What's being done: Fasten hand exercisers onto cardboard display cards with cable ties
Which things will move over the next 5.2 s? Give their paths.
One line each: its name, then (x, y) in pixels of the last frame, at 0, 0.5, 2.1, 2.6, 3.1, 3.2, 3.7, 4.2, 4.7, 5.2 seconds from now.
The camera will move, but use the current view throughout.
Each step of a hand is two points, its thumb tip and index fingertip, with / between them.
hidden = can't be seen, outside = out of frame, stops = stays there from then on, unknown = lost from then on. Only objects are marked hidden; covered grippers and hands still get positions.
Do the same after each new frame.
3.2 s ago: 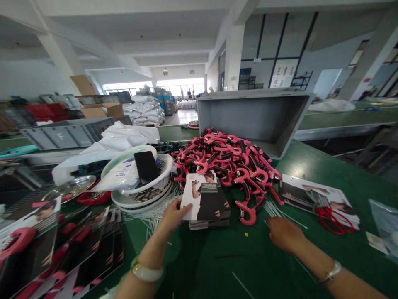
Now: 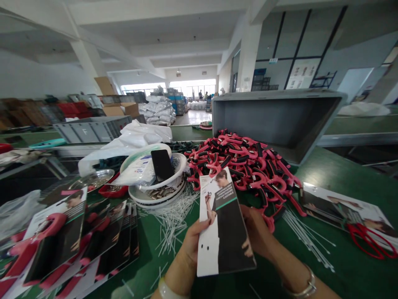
printed cardboard display card: (224, 224) (199, 216) (233, 224) (227, 219) (225, 212) (226, 210) (218, 206) (221, 207) stops
white cable tie: hidden (209, 216) hidden (234, 224) (238, 235) (233, 212) hidden hidden hidden hidden
left hand: (211, 222)/(214, 221) (203, 217)/(202, 219) (220, 223)/(221, 225) (229, 221)/(228, 217) (227, 223)/(227, 216) (228, 223)/(228, 217) (216, 202)/(205, 190) (209, 213)/(201, 206) stops

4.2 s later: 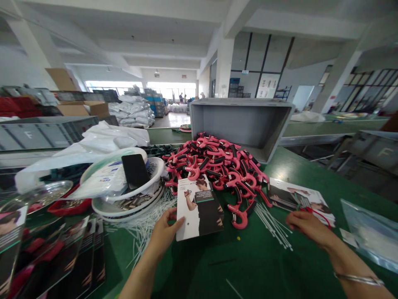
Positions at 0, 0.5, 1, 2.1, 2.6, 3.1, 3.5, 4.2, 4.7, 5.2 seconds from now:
printed cardboard display card: (199, 208) (198, 208) (199, 207) (193, 208) (190, 208) (188, 206) (190, 212) (191, 206) (192, 194) (197, 196)
white cable tie: hidden hidden (257, 205) (211, 209) (208, 210) (206, 216) (216, 221) (190, 218) (193, 213) (196, 208)
left hand: (186, 217)/(179, 210) (186, 216)/(180, 209) (188, 217)/(181, 209) (186, 218)/(180, 214) (182, 219)/(180, 211) (182, 216)/(187, 217) (195, 230)/(194, 223) (186, 219)/(181, 220) (191, 199)/(194, 202) (203, 204)/(206, 213)
right hand: (287, 218)/(291, 227) (267, 212)/(267, 216) (259, 212)/(261, 214) (210, 221)/(213, 225) (198, 220)/(196, 221) (196, 218)/(192, 222) (203, 224)/(198, 227) (204, 227)/(200, 219) (209, 219)/(207, 207) (214, 213)/(209, 209)

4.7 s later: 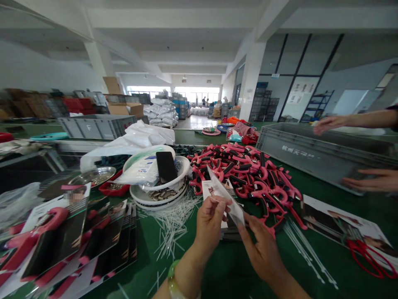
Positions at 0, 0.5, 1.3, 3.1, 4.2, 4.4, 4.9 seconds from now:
printed cardboard display card: (226, 198) (230, 200) (216, 210) hidden (224, 211) stops
pink and black hand exerciser: hidden hidden hidden (253, 193) (224, 211) stops
left hand: (225, 202)/(226, 206) (238, 209)/(237, 219) (225, 221)/(219, 213) unknown
right hand: (240, 227)/(236, 213) (245, 222)/(238, 216) (244, 236)/(230, 223) (260, 196)/(258, 192) (235, 216)/(228, 206) (230, 213)/(226, 212) (226, 201)/(226, 207)

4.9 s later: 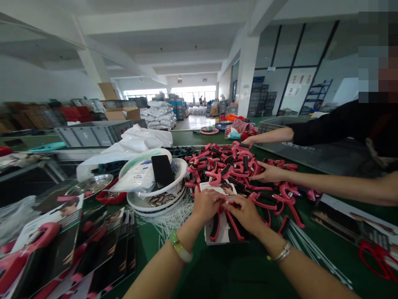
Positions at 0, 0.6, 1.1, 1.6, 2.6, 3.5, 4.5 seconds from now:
left hand: (222, 198)/(227, 198) (221, 201)/(227, 200) (219, 201)/(227, 200) (220, 201)/(227, 200) (223, 199)/(226, 199) (222, 205)/(219, 204) (203, 218)/(202, 217)
right hand: (224, 204)/(225, 209) (222, 204)/(224, 210) (221, 205)/(224, 212) (222, 205)/(225, 211) (224, 204)/(221, 201) (226, 217)/(224, 221) (219, 224)/(219, 224)

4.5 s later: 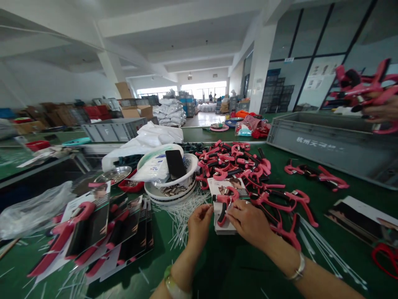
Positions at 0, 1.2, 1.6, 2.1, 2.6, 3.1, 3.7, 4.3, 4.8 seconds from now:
white cable tie: (222, 212) (222, 212) (222, 211) (223, 212) (223, 211) (223, 210) (225, 212) (225, 212) (231, 210)
left hand: (213, 209)/(212, 208) (213, 212)/(219, 209) (213, 212)/(219, 207) (214, 213)/(221, 208) (214, 213)/(220, 208) (214, 212)/(221, 208) (222, 214)/(225, 212) stops
right hand: (229, 215)/(228, 216) (225, 213)/(225, 214) (226, 211)/(226, 213) (225, 212)/(226, 215) (226, 211)/(227, 215) (226, 210)/(227, 215) (227, 213)/(229, 218) (228, 213)/(225, 210) (240, 209)/(238, 213)

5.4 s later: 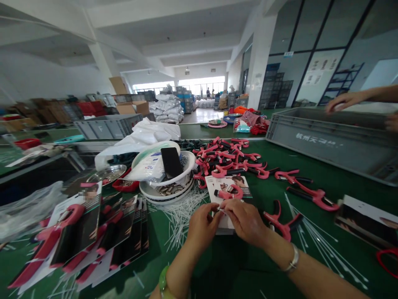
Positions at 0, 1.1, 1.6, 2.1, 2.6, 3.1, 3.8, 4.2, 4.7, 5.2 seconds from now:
printed cardboard display card: (230, 202) (230, 202) (230, 202) (230, 202) (230, 202) (230, 202) (230, 202) (232, 203) (233, 204) (240, 211)
white cable tie: (222, 210) (242, 211) hidden hidden hidden hidden hidden hidden hidden hidden
pink and black hand exerciser: (231, 199) (237, 200) (238, 205) (240, 205) (241, 204) (241, 204) (241, 204) (237, 204) (237, 203) (239, 207)
red-handled scissors: (388, 261) (388, 261) outside outside (293, 262) (268, 213) (262, 210) (272, 220) (258, 219) (255, 214)
left hand: (221, 213)/(221, 208) (228, 210)/(223, 213) (228, 214)/(224, 213) (236, 206)/(233, 211) (238, 212)/(238, 216) (240, 205)/(236, 213) (241, 205)/(238, 213) (226, 204)/(220, 201) (230, 213)/(224, 216) (229, 212)/(225, 215)
right hand: (228, 210)/(224, 211) (243, 224)/(238, 228) (370, 245)/(380, 252) outside (291, 263)/(289, 262) (269, 214)/(269, 211) (261, 209)/(261, 207) (266, 230)/(277, 221) (254, 236)/(271, 220) (254, 229)/(267, 221)

